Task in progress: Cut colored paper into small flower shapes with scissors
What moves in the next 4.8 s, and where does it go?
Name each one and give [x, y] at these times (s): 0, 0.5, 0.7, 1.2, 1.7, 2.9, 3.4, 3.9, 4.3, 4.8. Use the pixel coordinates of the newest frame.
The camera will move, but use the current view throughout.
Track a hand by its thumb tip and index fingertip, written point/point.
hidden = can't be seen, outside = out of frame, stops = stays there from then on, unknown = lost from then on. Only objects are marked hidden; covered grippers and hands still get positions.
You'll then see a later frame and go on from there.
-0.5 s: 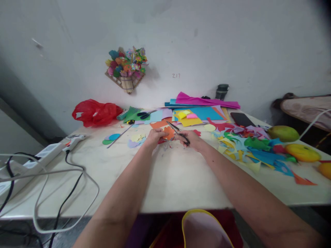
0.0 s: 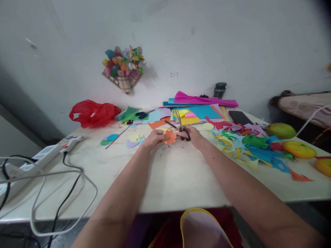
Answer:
black-handled scissors: [182, 130] [180, 129] [180, 131] [181, 129] [182, 128] [182, 129] [183, 136] [183, 137] stops
left hand: [170, 138]/[166, 137] [172, 143]/[167, 142] [172, 143]/[169, 143] [171, 136]/[170, 135] [171, 133]/[169, 133] [170, 133]/[167, 133] stops
right hand: [176, 134]/[178, 130] [175, 136]/[176, 130] [176, 136]/[176, 130] [176, 135]/[177, 129] [175, 133]/[179, 128] [174, 131]/[177, 131] [176, 136]/[179, 138] [176, 140]/[178, 140] stops

